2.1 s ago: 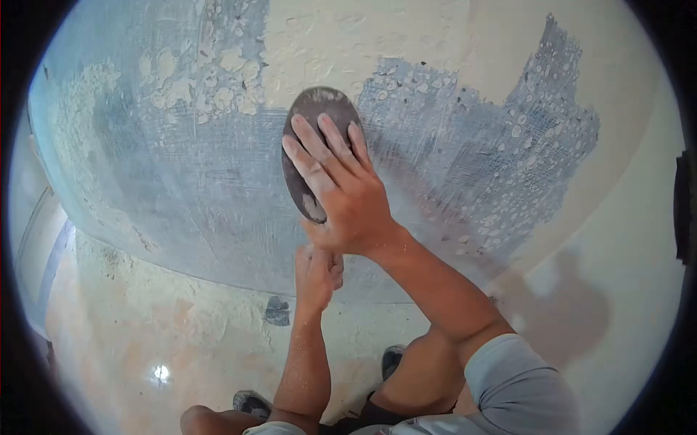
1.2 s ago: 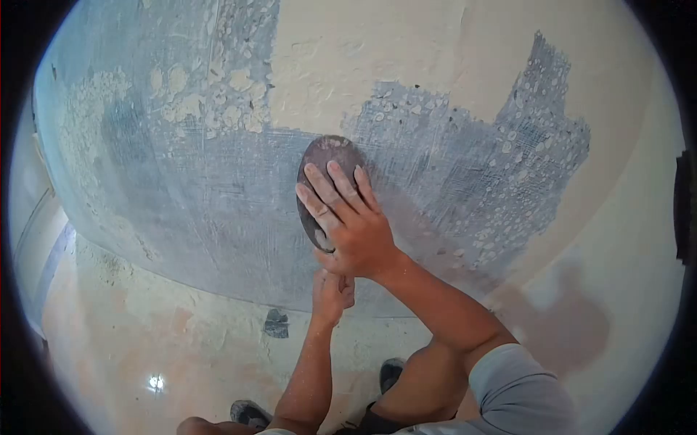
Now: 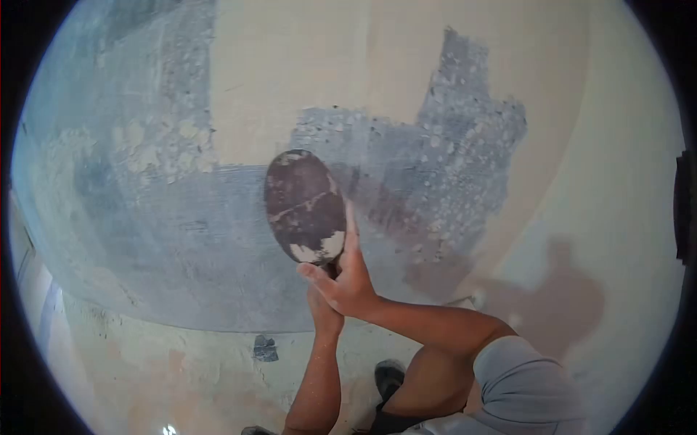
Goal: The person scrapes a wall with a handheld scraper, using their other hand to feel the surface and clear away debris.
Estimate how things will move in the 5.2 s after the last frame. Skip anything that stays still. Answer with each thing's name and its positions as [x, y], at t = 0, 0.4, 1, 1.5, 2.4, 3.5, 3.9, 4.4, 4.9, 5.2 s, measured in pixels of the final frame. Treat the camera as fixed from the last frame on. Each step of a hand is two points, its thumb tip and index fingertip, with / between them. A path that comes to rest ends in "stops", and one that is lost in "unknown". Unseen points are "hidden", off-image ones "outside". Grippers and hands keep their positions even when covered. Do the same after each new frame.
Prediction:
oval metal trowel scraper with wooden handle: [307, 216] [282, 203] [300, 209] [290, 213] [252, 224] [279, 223] [289, 224] [285, 222] stops
left hand: [327, 269]/[338, 259] [285, 259]/[313, 263] [288, 276]/[260, 197] [312, 285]/[299, 211] [274, 375]/[235, 320] [316, 270]/[308, 216] [324, 259]/[310, 222] [311, 254]/[304, 222] stops
right hand: [303, 266]/[348, 207] [267, 244]/[295, 184] [294, 250]/[282, 235] [276, 245]/[266, 223] [236, 267]/[212, 267] [273, 249]/[270, 212] [288, 257]/[277, 224] [279, 257]/[269, 218] stops

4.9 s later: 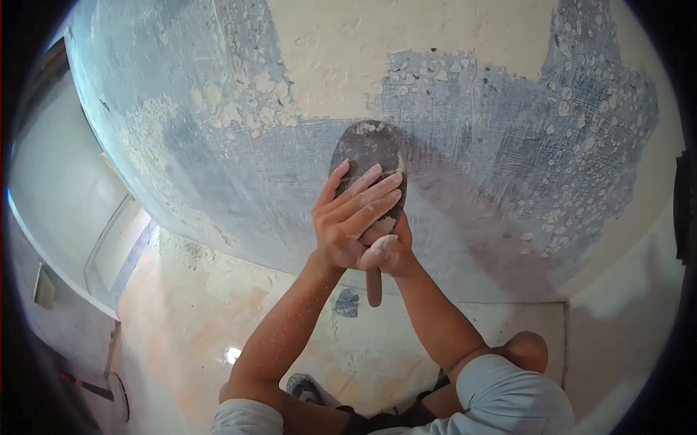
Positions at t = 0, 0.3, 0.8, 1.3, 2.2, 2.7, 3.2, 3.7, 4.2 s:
oval metal trowel scraper with wooden handle: [369, 186] [371, 184] [370, 186] [372, 186] [376, 170] [379, 179] [378, 166] [367, 151] [365, 162]
left hand: [392, 230]/[393, 192] [392, 229]/[391, 192] [389, 231]/[389, 197] [388, 232]/[391, 197] [392, 222]/[395, 188] [387, 223]/[392, 190] [358, 209]/[377, 200] [361, 201]/[383, 233] [368, 208]/[378, 237]
right hand: [363, 226]/[362, 180] [362, 226]/[359, 181] [365, 228]/[358, 188] [369, 231]/[368, 184] [374, 214]/[372, 177] [377, 216]/[376, 179] [381, 176]/[407, 128] [344, 164]/[338, 121] [329, 163]/[328, 118]

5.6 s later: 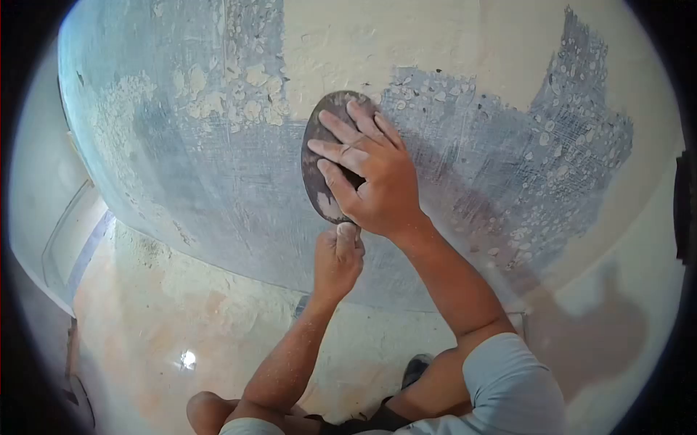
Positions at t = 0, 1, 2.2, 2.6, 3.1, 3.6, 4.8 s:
oval metal trowel scraper with wooden handle: [342, 166] [343, 168] [332, 166] [333, 178] [378, 178] [408, 130] [378, 121]
left hand: [345, 221]/[354, 249] [351, 227]/[355, 256] [339, 219]/[352, 251] [341, 221]/[354, 252] [374, 232]/[394, 258] [362, 190]/[338, 166] [370, 193]/[314, 144]
right hand: [328, 165]/[316, 149] [325, 179]/[318, 164] [327, 163]/[316, 157] [326, 170]/[316, 163] [370, 211]/[409, 156] [418, 150]/[433, 69] [396, 140]/[392, 75]

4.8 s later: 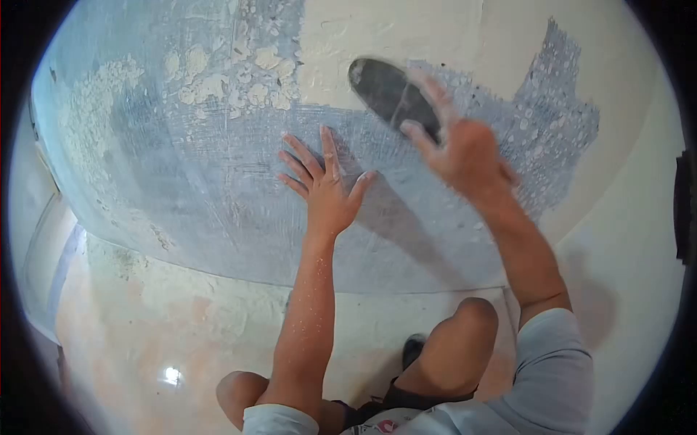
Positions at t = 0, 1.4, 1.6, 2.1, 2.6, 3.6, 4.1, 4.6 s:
oval metal trowel scraper with wooden handle: [401, 105] [389, 184] [390, 173] [400, 159] [407, 160] [401, 152] [396, 154] [391, 148]
left hand: [372, 175]/[320, 129] [336, 178]/[328, 158] [357, 199]/[369, 202] [377, 153]/[389, 170] [391, 154]/[399, 158] [389, 137]/[387, 139] [386, 139]/[386, 143] [383, 139]/[382, 143]
right hand: [412, 123]/[421, 66] [405, 204]/[416, 161] [403, 205]/[418, 156] [390, 215]/[436, 148] [404, 211]/[446, 154] [399, 198]/[434, 143] [397, 200]/[432, 146] [399, 198]/[432, 139]

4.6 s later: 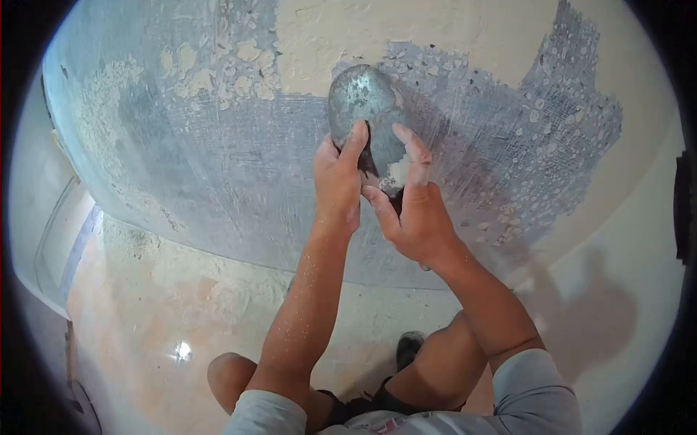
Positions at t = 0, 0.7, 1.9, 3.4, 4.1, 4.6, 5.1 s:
oval metal trowel scraper with wooden handle: [370, 138] [375, 147] [359, 141] [373, 139] [382, 157] [384, 152] [386, 151]
left hand: [362, 128]/[366, 132] [358, 128]/[360, 128] [348, 125]/[343, 122] [352, 107]/[364, 117] [359, 116]/[373, 128] [359, 111]/[374, 120] [359, 107]/[375, 117]
right hand: [377, 193]/[412, 129] [370, 199]/[408, 124] [363, 197]/[395, 122] [367, 200]/[406, 130] [369, 210]/[406, 144] [366, 212]/[402, 144] [371, 209]/[409, 140]

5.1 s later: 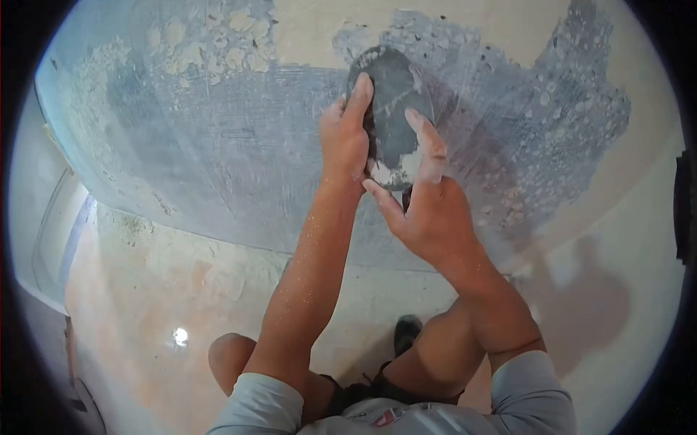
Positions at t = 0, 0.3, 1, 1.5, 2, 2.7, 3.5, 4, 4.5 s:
oval metal trowel scraper with wooden handle: [391, 126] [390, 126] [391, 110] [391, 83] [389, 88] [395, 94] [396, 91] [395, 99] [385, 99]
left hand: [362, 78]/[378, 90] [361, 72]/[377, 88] [363, 54]/[378, 75] [377, 68]/[392, 74] [372, 68]/[384, 71] [374, 67]/[386, 70] [377, 66]/[381, 65] [370, 71]/[376, 72] [370, 75]/[378, 73]
right hand: [374, 188]/[418, 114] [370, 186]/[417, 112] [374, 175]/[421, 104] [383, 158]/[425, 84] [383, 158]/[419, 80] [387, 162]/[424, 87] [387, 161]/[423, 87] [381, 161]/[427, 87] [385, 170]/[417, 96]

